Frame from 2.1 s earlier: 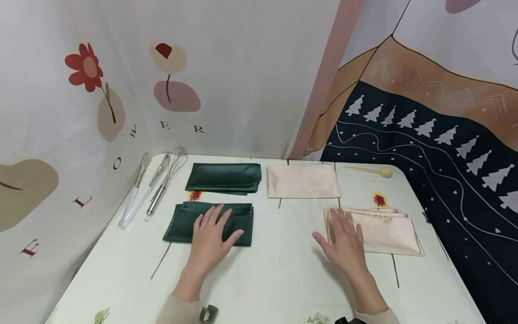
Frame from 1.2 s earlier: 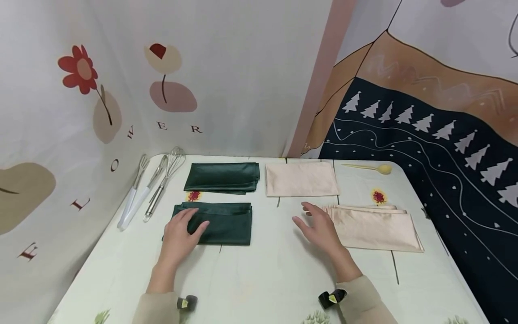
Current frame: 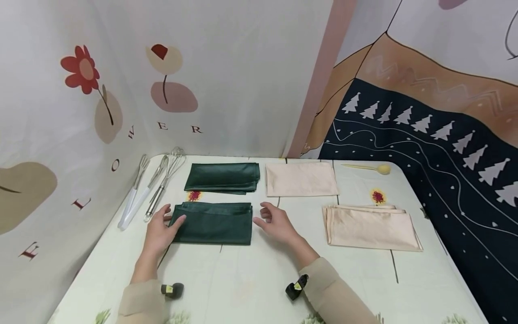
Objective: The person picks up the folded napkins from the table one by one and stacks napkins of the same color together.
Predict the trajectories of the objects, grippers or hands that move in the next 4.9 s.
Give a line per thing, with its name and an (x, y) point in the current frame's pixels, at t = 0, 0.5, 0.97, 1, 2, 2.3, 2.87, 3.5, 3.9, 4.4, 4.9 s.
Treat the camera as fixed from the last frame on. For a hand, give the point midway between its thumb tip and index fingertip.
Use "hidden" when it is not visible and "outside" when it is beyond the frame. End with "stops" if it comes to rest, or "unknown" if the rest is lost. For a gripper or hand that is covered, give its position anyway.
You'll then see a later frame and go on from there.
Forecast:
dark green folded napkin: (210, 223) (210, 223) (211, 226) (211, 226) (210, 227) (212, 224) (216, 214) (221, 194) (224, 186) (224, 175) (223, 173)
left hand: (168, 210) (170, 219) (174, 222) (175, 222) (170, 223) (169, 220) (173, 211) (179, 191) (183, 180) (184, 170) (184, 166)
right hand: (249, 211) (241, 210) (233, 223) (233, 224) (236, 227) (237, 223) (241, 214) (246, 196) (249, 189) (248, 176) (247, 171)

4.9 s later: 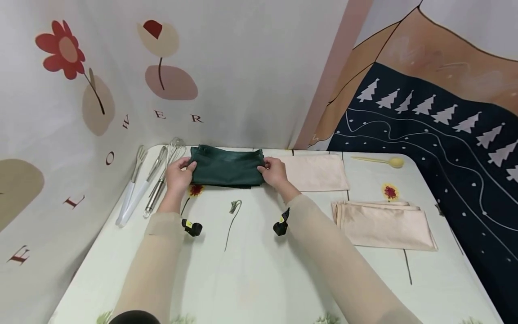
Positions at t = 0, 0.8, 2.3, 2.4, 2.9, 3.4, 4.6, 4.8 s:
left hand: (184, 159) (180, 166) (219, 195) (223, 198) (243, 202) (261, 207) (316, 219) (324, 219)
right hand: (251, 165) (252, 169) (278, 188) (282, 189) (302, 196) (332, 207) (405, 213) (413, 214)

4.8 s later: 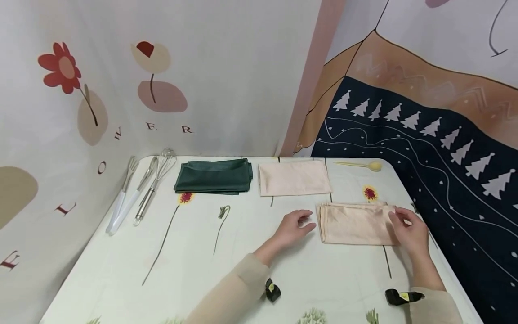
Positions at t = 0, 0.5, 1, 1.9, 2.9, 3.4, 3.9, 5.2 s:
pale pink folded napkin: (363, 224) (363, 224) (363, 229) (362, 229) (356, 232) (347, 223) (336, 210) (301, 177)
left hand: (307, 220) (316, 219) (320, 230) (319, 223) (311, 225) (304, 215) (293, 204) (263, 176)
right hand: (388, 211) (396, 217) (391, 229) (387, 231) (384, 239) (375, 228) (363, 211) (328, 173)

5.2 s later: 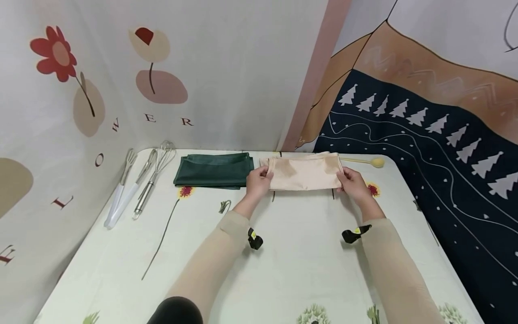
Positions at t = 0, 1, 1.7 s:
left hand: (266, 171) (256, 169) (258, 182)
right hand: (331, 170) (327, 171) (326, 179)

